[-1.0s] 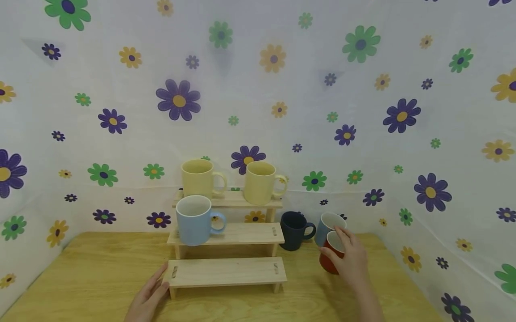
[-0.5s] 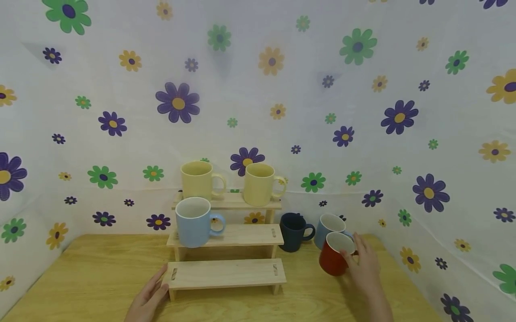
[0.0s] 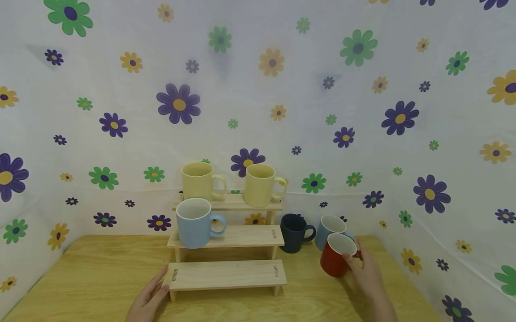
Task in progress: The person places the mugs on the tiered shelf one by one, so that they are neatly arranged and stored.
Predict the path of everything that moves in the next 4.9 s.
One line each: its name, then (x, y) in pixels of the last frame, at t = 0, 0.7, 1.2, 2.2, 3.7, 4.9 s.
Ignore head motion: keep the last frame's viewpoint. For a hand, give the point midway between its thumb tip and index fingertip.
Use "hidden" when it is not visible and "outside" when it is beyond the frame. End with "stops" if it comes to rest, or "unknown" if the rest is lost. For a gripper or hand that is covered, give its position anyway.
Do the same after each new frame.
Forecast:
red mug: (338, 255) (338, 256) (337, 255) (330, 249) (266, 225) (260, 221)
right hand: (350, 243) (346, 247) (348, 247) (342, 236) (278, 212) (277, 209)

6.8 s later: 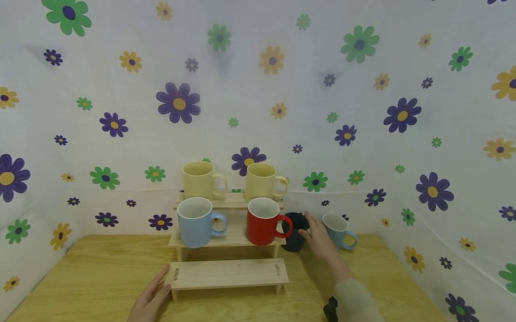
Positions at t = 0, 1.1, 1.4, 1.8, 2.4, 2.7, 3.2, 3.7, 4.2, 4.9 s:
dark blue mug: (294, 232) (293, 234) (293, 236) (296, 242) (307, 255) (309, 268) (296, 276) (257, 275) (221, 269) (191, 269)
right hand: (302, 218) (297, 222) (297, 222) (301, 226) (313, 236) (315, 245) (302, 252) (269, 251) (236, 246) (205, 251)

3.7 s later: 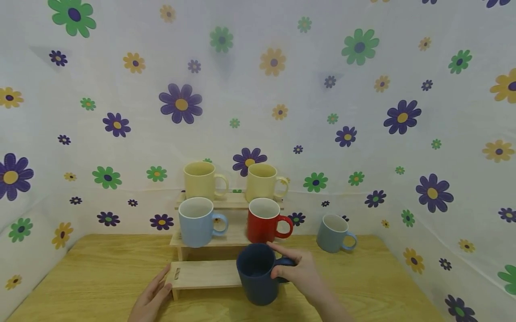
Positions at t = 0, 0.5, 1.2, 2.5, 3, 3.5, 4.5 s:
dark blue mug: (258, 274) (222, 268) (192, 268) stops
right hand: (269, 251) (237, 246) (206, 250) (207, 250) (214, 248) (240, 256) (320, 224)

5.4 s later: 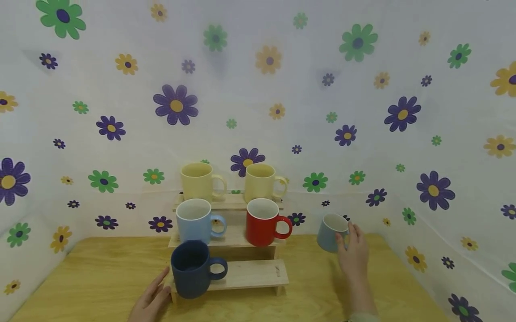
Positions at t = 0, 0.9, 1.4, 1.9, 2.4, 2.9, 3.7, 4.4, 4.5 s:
light blue mug: (332, 233) (334, 235) (333, 237) (326, 245) (320, 247) (322, 245) (310, 248) (270, 262) (265, 263)
right hand: (342, 225) (343, 223) (342, 228) (337, 235) (332, 236) (336, 232) (326, 234) (283, 246) (279, 246)

